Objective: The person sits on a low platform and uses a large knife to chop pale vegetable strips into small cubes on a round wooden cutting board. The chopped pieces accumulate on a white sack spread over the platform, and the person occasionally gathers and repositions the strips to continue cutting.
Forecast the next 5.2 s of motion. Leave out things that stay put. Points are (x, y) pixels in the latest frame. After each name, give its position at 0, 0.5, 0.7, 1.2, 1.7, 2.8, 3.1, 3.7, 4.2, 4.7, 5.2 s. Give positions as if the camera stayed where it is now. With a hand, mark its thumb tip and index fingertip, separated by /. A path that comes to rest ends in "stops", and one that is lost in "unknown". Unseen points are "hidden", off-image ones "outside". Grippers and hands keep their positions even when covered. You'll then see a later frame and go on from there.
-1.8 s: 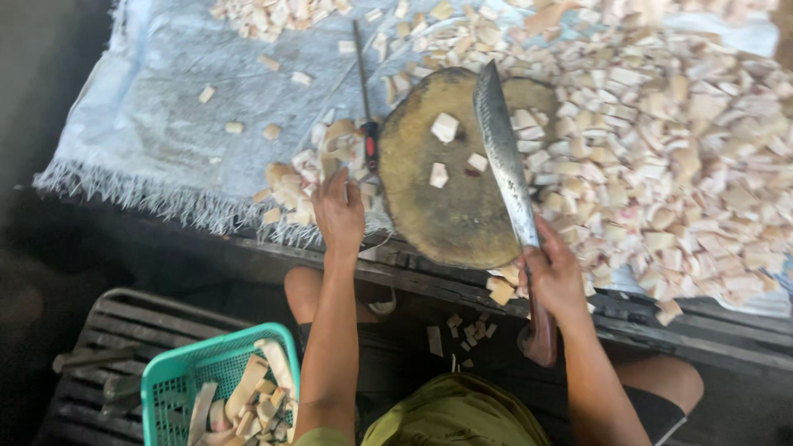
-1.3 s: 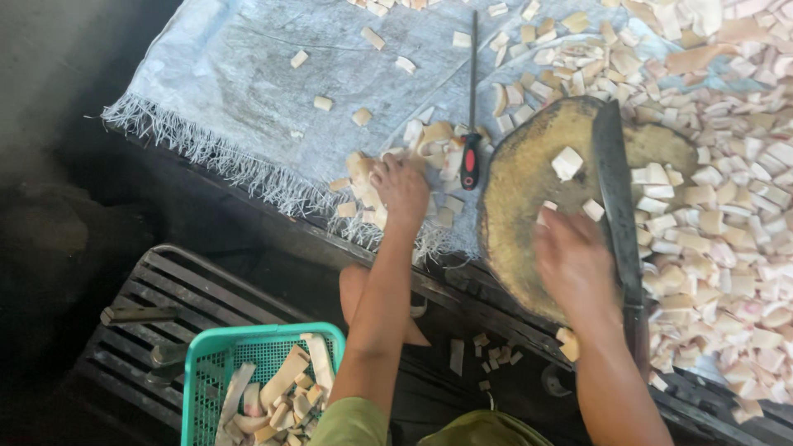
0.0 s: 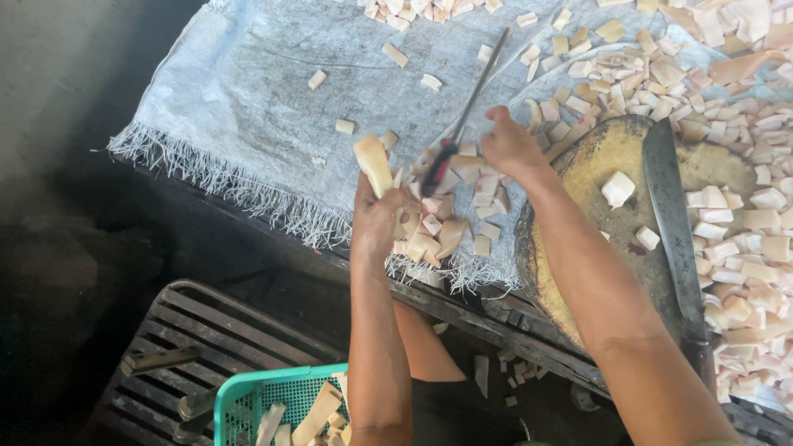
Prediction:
large knife: (680, 260) (680, 260) (680, 260) (680, 260) (680, 260) (680, 260) (680, 260) (680, 260) (653, 295) (697, 342) (792, 360)
bunch of long pale strips: (375, 171) (361, 189) (372, 202) (398, 192) (403, 162) (559, 260) (566, 242) (550, 245) stops
short pale piece: hidden hidden hidden hidden hidden (612, 307) (624, 310) (701, 319) (684, 352) (687, 361) (716, 386)
left hand: (402, 192)/(387, 152) (390, 204)/(376, 177) (397, 215)/(384, 190) (426, 209)/(389, 191) (430, 181)/(402, 155) (600, 267)/(578, 214) (630, 261)/(624, 204) (720, 322)/(728, 304) (676, 345)/(674, 338) (672, 353)/(660, 332) (677, 372)/(678, 361)
right hand: (482, 147)/(490, 123) (466, 164)/(479, 135) (461, 167)/(469, 141) (454, 204)/(443, 168) (465, 188)/(466, 172) (640, 251)/(675, 219) (643, 193)/(647, 187) (717, 311)/(709, 298) (697, 392)/(711, 372) outside outside

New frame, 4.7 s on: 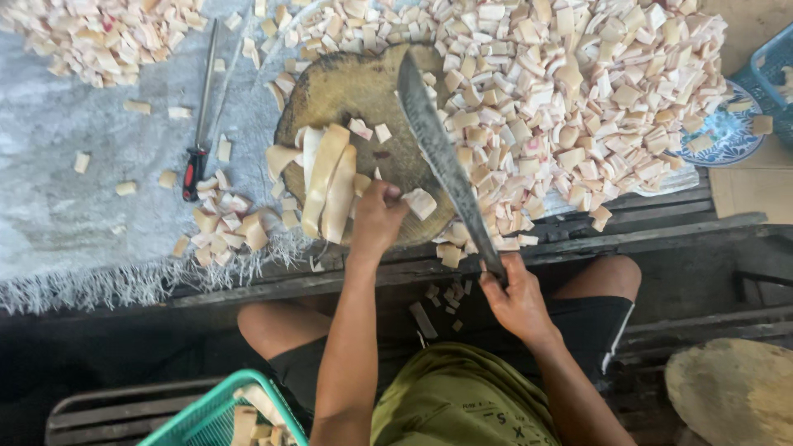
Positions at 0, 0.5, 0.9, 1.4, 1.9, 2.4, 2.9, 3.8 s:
large knife: (458, 188) (494, 162) (462, 223) (471, 220) (494, 178) (477, 122) (476, 205) (460, 221)
short pale piece: (420, 203) (422, 207) (434, 208) (458, 176) hidden hidden hidden hidden
flat whitish strip: hidden hidden hidden hidden hidden (328, 155) (434, 208) (425, 232)
left hand: (405, 203)/(392, 194) (395, 214)/(389, 206) (429, 225)/(428, 213) (360, 212)/(337, 184) (331, 194)/(327, 190) (364, 186)/(350, 169) (406, 235)/(419, 224) (389, 262)/(398, 246)
right hand: (485, 276)/(494, 263) (510, 287)/(527, 260) (495, 293)/(497, 256) (515, 278)/(513, 245) (526, 239)/(527, 204) (502, 178)/(500, 143) (509, 274)/(516, 238) (499, 287)/(496, 250)

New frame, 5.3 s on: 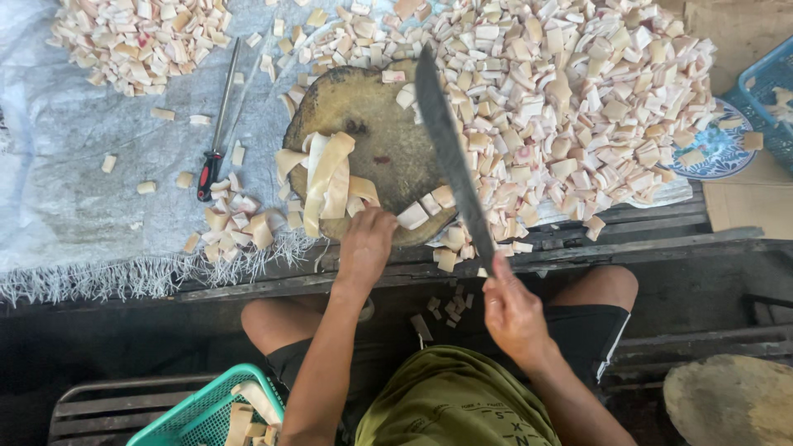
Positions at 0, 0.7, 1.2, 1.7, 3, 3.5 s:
large knife: (467, 198) (443, 246) (476, 204) (442, 217) (434, 227) (453, 237)
flat whitish strip: (419, 212) (440, 198) hidden hidden hidden hidden
curled pale strip: (362, 195) (345, 203) (423, 209) (409, 219) (415, 214) hidden
left hand: (393, 225)/(390, 220) (327, 179)/(327, 179) (404, 228)/(415, 208) (376, 247)/(388, 225) (370, 218)/(363, 200) (348, 205)/(329, 184)
right hand: (489, 287)/(495, 254) (488, 314)/(487, 276) (502, 262)/(505, 228) (478, 287)/(476, 248) (471, 300)/(470, 262) (492, 304)/(491, 269)

